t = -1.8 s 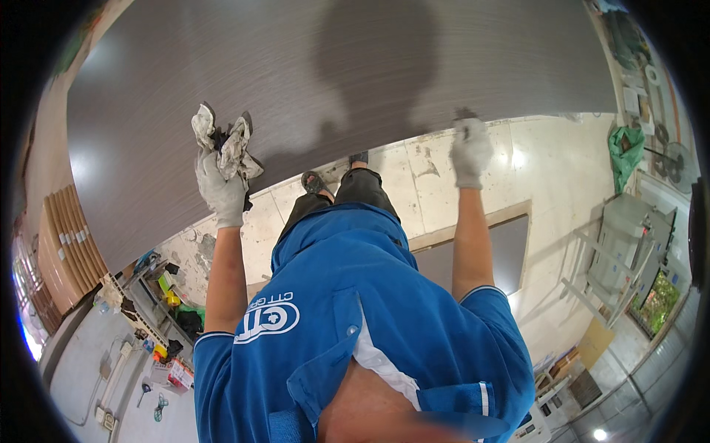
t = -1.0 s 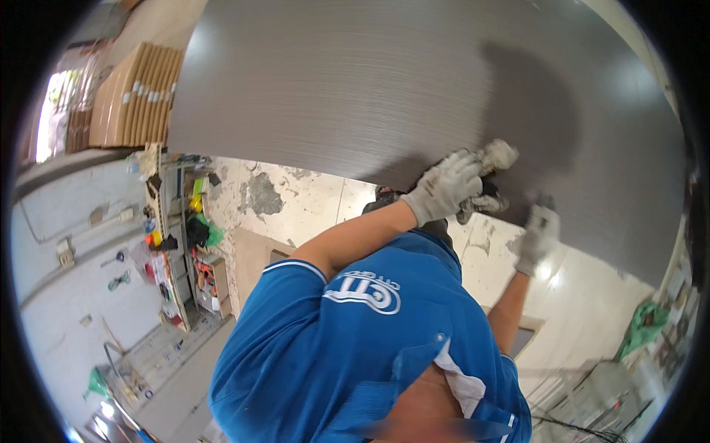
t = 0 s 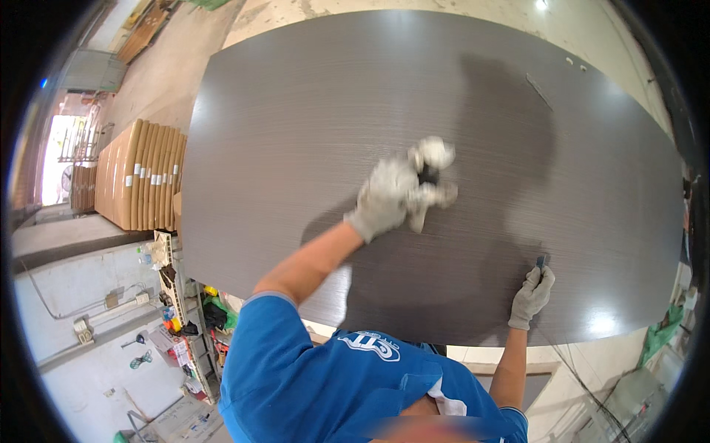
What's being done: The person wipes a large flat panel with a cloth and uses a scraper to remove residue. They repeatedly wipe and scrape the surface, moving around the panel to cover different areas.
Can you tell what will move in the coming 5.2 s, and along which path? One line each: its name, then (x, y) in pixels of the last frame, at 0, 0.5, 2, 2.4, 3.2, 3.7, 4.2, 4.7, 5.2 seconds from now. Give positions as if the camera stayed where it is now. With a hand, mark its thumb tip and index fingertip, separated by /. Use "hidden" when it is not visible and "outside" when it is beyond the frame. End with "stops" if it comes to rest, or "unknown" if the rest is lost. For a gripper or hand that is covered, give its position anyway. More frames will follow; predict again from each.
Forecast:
bundle of stained white and dark rags: (427, 179) (410, 51) (264, 238) (221, 208) (477, 117) (198, 119) (386, 228) (202, 182) (265, 310)
small metal scraper blade: (541, 259) (547, 272) (511, 230) (486, 221) (482, 248) (482, 245) (498, 240) (508, 225) (481, 235)
left hand: (424, 186)/(416, 181) (414, 61)/(405, 46) (288, 251)/(284, 250) (230, 208)/(238, 213) (475, 122)/(470, 113) (207, 114)/(207, 102) (394, 231)/(396, 210) (205, 183)/(195, 177) (258, 305)/(250, 300)
right hand: (536, 269)/(539, 268) (541, 280)/(544, 280) (507, 233)/(513, 230) (482, 223)/(492, 223) (476, 255)/(478, 254) (476, 255)/(479, 255) (495, 243)/(507, 243) (503, 222)/(515, 227) (476, 237)/(484, 232)

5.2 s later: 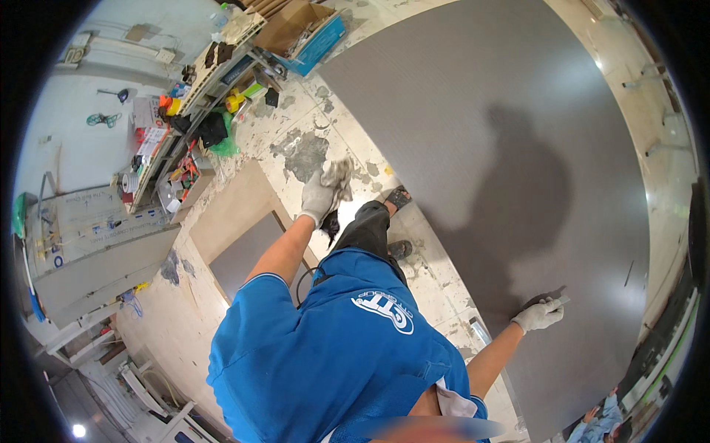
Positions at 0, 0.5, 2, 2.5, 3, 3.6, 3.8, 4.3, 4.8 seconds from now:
bundle of stained white and dark rags: (336, 184) (386, 121) (278, 220) (279, 225) (362, 104) (301, 77) (319, 87) (381, 88) (474, 32)
small metal scraper blade: (560, 301) (558, 292) (389, 80) (390, 109) (430, 31) (484, 115) (471, 98) (455, 108) (453, 106)
left hand: (337, 173)/(328, 158) (389, 122)/(369, 110) (275, 213)/(268, 215) (275, 223)/(269, 220) (362, 125)/(353, 106) (301, 72)/(304, 66) (314, 97)/(318, 81) (366, 102)/(372, 98) (467, 40)/(477, 39)
right hand: (561, 301)/(559, 301) (558, 294)/(557, 295) (389, 81)/(387, 83) (384, 103)/(384, 102) (417, 31)/(416, 31) (471, 108)/(472, 109) (459, 91)/(461, 92) (449, 102)/(447, 104) (446, 101)/(447, 104)

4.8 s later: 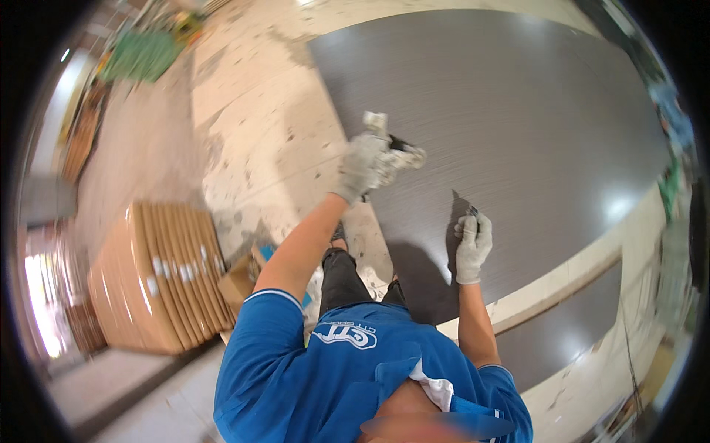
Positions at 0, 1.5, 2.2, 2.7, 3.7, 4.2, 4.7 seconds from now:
bundle of stained white and dark rags: (390, 151) (411, 167) (409, 159) stops
small metal scraper blade: (473, 210) (457, 177) (434, 188) stops
left hand: (387, 158)/(388, 145) (401, 166)/(422, 137) unknown
right hand: (470, 218)/(468, 215) (453, 181)/(461, 177) unknown

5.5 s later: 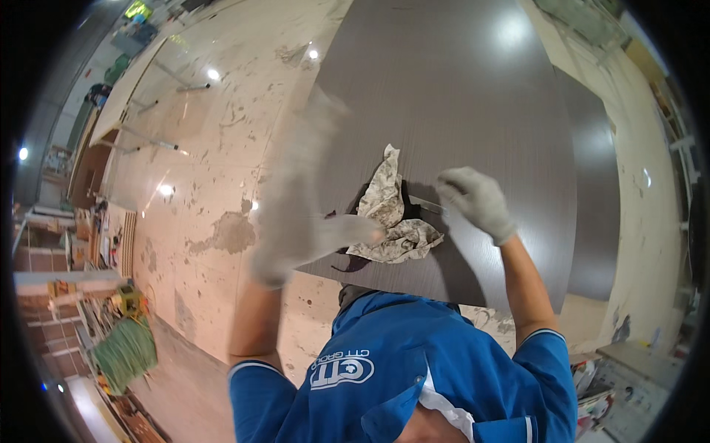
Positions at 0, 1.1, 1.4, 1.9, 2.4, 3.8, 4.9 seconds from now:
bundle of stained white and dark rags: (387, 216) (333, 187) (208, 270) (343, 222) (428, 253) (199, 381) (200, 440)
small metal scraper blade: (426, 205) (534, 212) (535, 209) (552, 217) (560, 213) (183, 371) hidden
left hand: (390, 252)/(359, 136) (341, 220)/(342, 210) (206, 261)/(200, 245) (340, 244)/(329, 221) (404, 268)/(410, 257) (190, 384)/(195, 378) (193, 441)/(198, 438)
right hand: (449, 187)/(448, 175) (535, 217)/(531, 215) (534, 213)/(527, 208) (550, 224)/(544, 222) (556, 221)/(553, 216) (185, 368)/(188, 366) (190, 436)/(191, 433)

